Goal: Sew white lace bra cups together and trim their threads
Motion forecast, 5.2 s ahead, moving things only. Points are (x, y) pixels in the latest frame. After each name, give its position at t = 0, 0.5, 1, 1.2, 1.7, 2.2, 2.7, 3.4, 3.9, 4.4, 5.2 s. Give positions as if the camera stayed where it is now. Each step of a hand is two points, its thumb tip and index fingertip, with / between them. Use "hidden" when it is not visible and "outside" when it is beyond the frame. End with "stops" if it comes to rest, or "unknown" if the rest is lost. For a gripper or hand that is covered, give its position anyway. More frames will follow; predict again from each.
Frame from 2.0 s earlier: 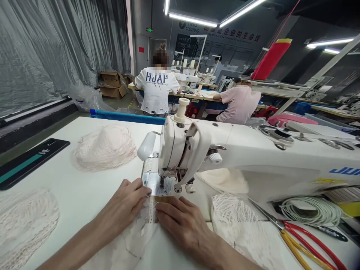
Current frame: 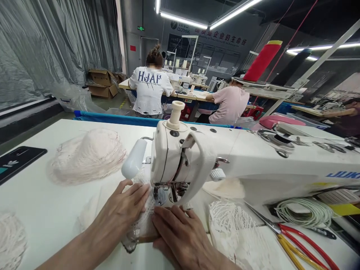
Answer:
white lace bra cup: (130, 206) (131, 203) (128, 199) (125, 190) (125, 189) (121, 185) (110, 211) outside hidden hidden hidden
left hand: (143, 195)/(150, 203) (145, 193)/(146, 206) (147, 192)/(155, 196) (151, 208)/(158, 205) (150, 212)/(158, 210) (150, 201)/(157, 202) (81, 238)/(101, 242) unknown
right hand: (154, 239)/(153, 218) (153, 242)/(153, 216) (153, 241)/(156, 213) (154, 244)/(156, 215) (154, 243)/(156, 215) (155, 240)/(157, 214) outside/(120, 242) (194, 267)/(193, 260) unknown

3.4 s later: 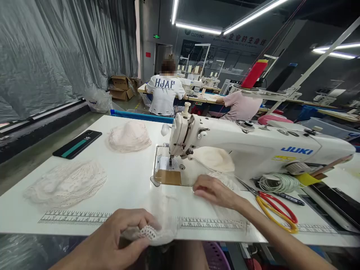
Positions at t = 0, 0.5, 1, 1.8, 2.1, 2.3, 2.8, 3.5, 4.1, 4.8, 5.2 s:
white lace bra cup: (157, 227) outside outside outside outside outside outside outside outside outside outside
left hand: (143, 234)/(146, 236) outside outside outside outside outside outside outside outside outside outside
right hand: (195, 188)/(195, 191) outside outside outside outside outside outside outside outside outside outside

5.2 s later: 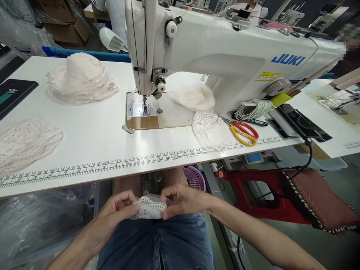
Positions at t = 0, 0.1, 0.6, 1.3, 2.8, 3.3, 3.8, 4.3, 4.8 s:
white lace bra cup: (150, 208) (149, 210) (148, 214) (143, 209) (137, 124) (132, 111) (125, 102) (123, 100) (127, 103)
left hand: (142, 203)/(133, 212) (143, 204)/(133, 213) (142, 208)/(133, 217) (148, 206)/(147, 209) unknown
right hand: (162, 226)/(165, 213) (163, 229)/(166, 213) (161, 227)/(161, 222) (146, 214)/(156, 210) (153, 120)/(147, 120) (150, 122)/(148, 115) (151, 118)/(149, 114) stops

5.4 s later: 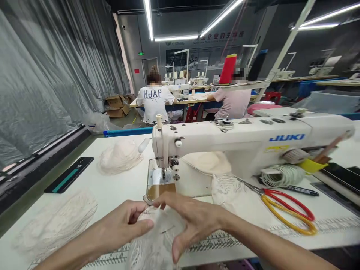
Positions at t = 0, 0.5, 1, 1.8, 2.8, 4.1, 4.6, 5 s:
white lace bra cup: (153, 240) outside outside outside outside (175, 205) (176, 183) (176, 181)
left hand: (159, 219)/(149, 229) outside outside outside outside (163, 195)/(166, 206) (161, 182)/(167, 181) (156, 180)/(167, 178)
right hand: (166, 260)/(155, 207) outside outside outside outside (171, 195)/(171, 193) (177, 177)/(174, 180) (177, 174)/(172, 176)

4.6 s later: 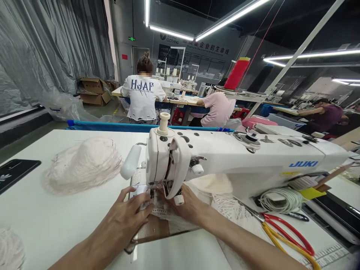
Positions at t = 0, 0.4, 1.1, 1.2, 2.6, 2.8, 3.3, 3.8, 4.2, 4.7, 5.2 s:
left hand: (147, 210)/(155, 207) (140, 207)/(156, 204) (145, 211)/(154, 213) (145, 210)/(154, 213) unknown
right hand: (168, 198)/(163, 203) (168, 195)/(162, 197) (159, 248)/(156, 218) (159, 247)/(156, 218) unknown

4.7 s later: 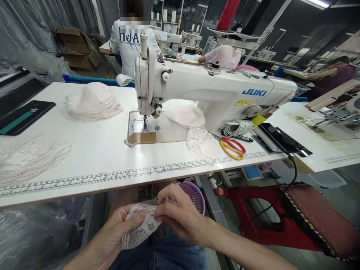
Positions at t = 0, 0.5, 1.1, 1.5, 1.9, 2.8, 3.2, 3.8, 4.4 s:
white lace bra cup: (141, 224) (142, 221) (146, 216) (143, 220) (145, 217) (143, 223) (141, 222) (150, 226) (149, 230)
left hand: (149, 211)/(158, 203) (149, 210)/(158, 202) (148, 206)/(157, 200) (149, 209)/(157, 202) (150, 204)/(151, 213) (154, 209)/(154, 221) (146, 206)/(145, 217) (157, 214)/(158, 224) (157, 217)/(156, 230)
right hand: (161, 213)/(157, 216) (161, 209)/(159, 211) (175, 194)/(175, 201) (161, 208)/(161, 209) (165, 213)/(166, 218) (158, 224)/(162, 230) (179, 207)/(179, 218) (165, 221)/(167, 213) (167, 217)/(168, 227)

